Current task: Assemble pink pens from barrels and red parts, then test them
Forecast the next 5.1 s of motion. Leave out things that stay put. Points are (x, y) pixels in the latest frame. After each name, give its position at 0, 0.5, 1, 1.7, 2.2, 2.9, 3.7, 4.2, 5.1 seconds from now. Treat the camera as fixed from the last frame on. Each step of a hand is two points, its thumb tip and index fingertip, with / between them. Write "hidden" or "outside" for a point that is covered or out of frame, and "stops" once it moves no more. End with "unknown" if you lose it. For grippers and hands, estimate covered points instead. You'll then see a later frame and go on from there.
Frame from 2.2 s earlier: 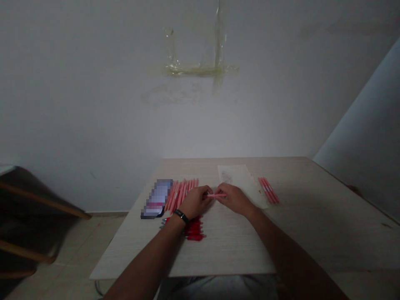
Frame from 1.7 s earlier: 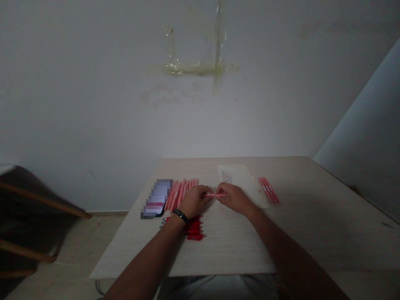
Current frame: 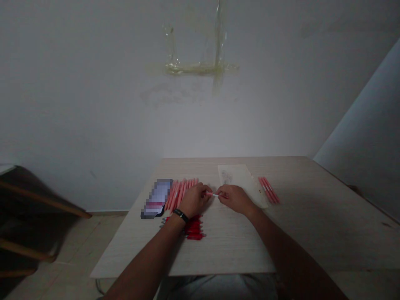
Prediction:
pink pen front barrel: (209, 193) (207, 192) (205, 191) (210, 193) (217, 202) (214, 206) stops
white ink refill: (215, 195) (215, 194) (214, 192) (217, 187) (217, 187) (214, 193) (212, 197) (209, 194) (213, 193)
left hand: (210, 195)/(211, 195) (208, 194)/(209, 193) (208, 192)/(207, 192) (212, 195)/(211, 195) (219, 204)/(216, 203) (211, 192)/(213, 190) (213, 199)/(216, 197) (208, 195)/(210, 194) (206, 196)/(209, 194)

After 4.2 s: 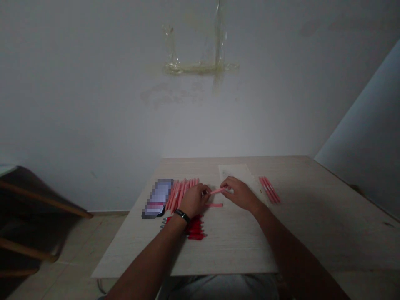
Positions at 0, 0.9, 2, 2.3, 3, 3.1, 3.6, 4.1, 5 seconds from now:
pink pen rear barrel: (219, 191) (225, 189) (230, 186) (227, 186) (226, 188) (226, 189) (231, 185) (231, 186) (220, 194)
white ink refill: (209, 193) (214, 192) (215, 193) (215, 193) (215, 193) (215, 194) (215, 197) (216, 200) hidden
right hand: (223, 191)/(222, 190) (226, 191)/(224, 191) (228, 189)/(227, 188) (227, 190)/(227, 190) (223, 191)/(226, 193) (224, 191)/(227, 193) (229, 187)/(232, 190) (229, 188)/(232, 191) (217, 195)/(222, 197)

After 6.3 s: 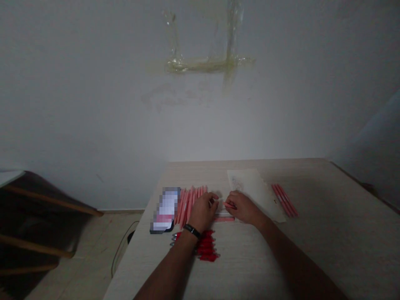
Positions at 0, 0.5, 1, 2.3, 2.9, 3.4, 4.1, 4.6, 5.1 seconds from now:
left hand: (217, 202)/(218, 198) (223, 201)/(224, 199) (224, 203)/(226, 205) (219, 206)/(221, 205) (222, 206)/(222, 206) (219, 206)/(221, 205) (214, 200)/(215, 190) (218, 197)/(220, 194) (218, 202)/(220, 199)
right hand: (227, 205)/(231, 209) (228, 214)/(226, 210) (230, 215)/(228, 213) (233, 209)/(231, 209) (234, 208)/(233, 208) (233, 208)/(232, 208) (226, 204)/(227, 205) (229, 205)/(229, 203) (232, 203)/(232, 202)

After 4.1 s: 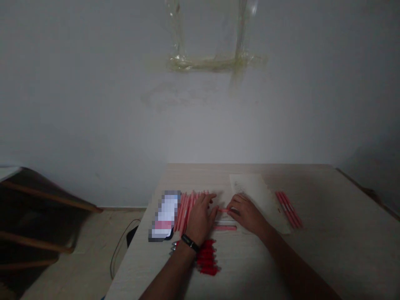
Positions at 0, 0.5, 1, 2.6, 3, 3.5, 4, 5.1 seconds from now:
pink pen rear barrel: (224, 211) (227, 215) (227, 216) (229, 221) stops
left hand: (216, 208)/(218, 198) (221, 206)/(222, 202) (220, 211)/(223, 208) (224, 233)/(228, 234) (224, 232)/(229, 231) stops
right hand: (228, 212)/(229, 212) (231, 214)/(231, 211) (235, 212)/(235, 210) (237, 229)/(237, 228) (238, 229)/(236, 226) (237, 228)/(237, 227) (244, 218)/(243, 217) (247, 216)/(244, 209)

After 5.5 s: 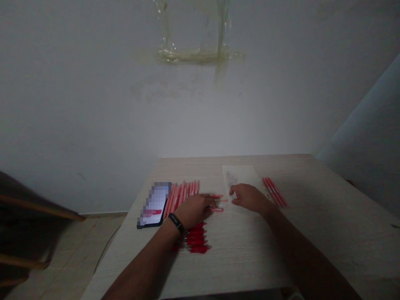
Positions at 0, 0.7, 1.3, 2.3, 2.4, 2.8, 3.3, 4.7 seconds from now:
left hand: (214, 211)/(217, 211) (212, 210)/(218, 209) (213, 212)/(216, 213) (215, 204)/(216, 205) (214, 204)/(216, 206) (206, 200)/(208, 201) (204, 200)/(205, 202) (190, 185)/(191, 185)
right hand: (235, 202)/(232, 196) (225, 211)/(225, 209) (232, 201)/(231, 200) (220, 205)/(221, 205) (220, 205)/(221, 205) (222, 203)/(222, 203) (222, 203)/(223, 203) (244, 183)/(248, 185)

